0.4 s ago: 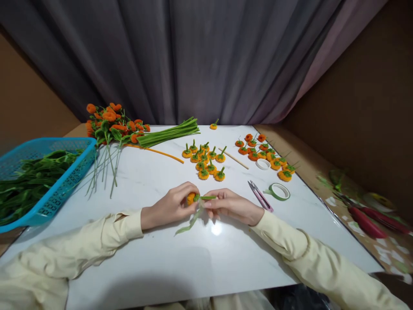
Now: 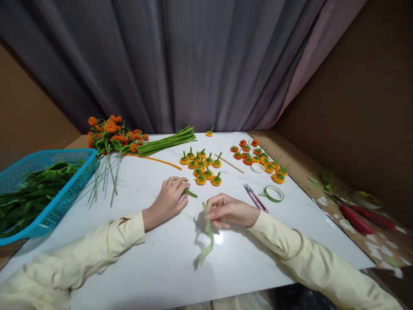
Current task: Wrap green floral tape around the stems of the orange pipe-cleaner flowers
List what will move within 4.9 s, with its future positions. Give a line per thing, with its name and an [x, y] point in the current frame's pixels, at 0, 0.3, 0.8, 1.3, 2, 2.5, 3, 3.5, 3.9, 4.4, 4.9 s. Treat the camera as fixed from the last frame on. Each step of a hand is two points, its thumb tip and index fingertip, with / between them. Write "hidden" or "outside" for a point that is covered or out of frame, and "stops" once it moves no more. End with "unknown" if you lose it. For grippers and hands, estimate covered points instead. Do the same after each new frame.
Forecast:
strip of green floral tape: [209, 233] [197, 226] [197, 229] [203, 231] [193, 218] [189, 220] [196, 205] [198, 201] [200, 199] hidden hidden
left hand: [186, 194]/[192, 188] [198, 206]/[207, 205] [199, 204]/[205, 215] [197, 202]/[203, 212] [200, 197]/[204, 212] [200, 202]/[196, 222] [204, 194]/[202, 216] [204, 195]/[201, 214] [203, 203]/[200, 215] [204, 200]/[200, 211] [204, 202]/[201, 211]
right hand: [207, 217]/[211, 219] [202, 217]/[202, 219] [199, 214]/[204, 221] [200, 210]/[209, 219] [210, 184]/[229, 209] [198, 204]/[204, 216] [203, 192]/[209, 205] [207, 184]/[209, 200] [202, 193]/[205, 206] [201, 190]/[205, 205] [201, 190]/[205, 202]

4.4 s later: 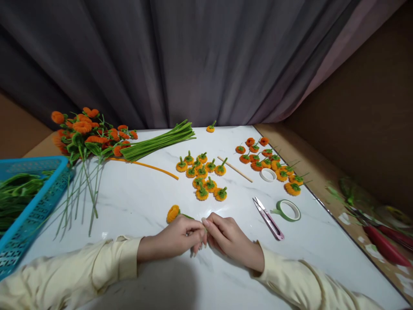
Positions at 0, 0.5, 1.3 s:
left hand: [207, 232]/[201, 247] [206, 233]/[202, 246] [205, 217]/[197, 243]
right hand: [203, 220]/[208, 238] [203, 220]/[207, 233] [203, 217]/[197, 225]

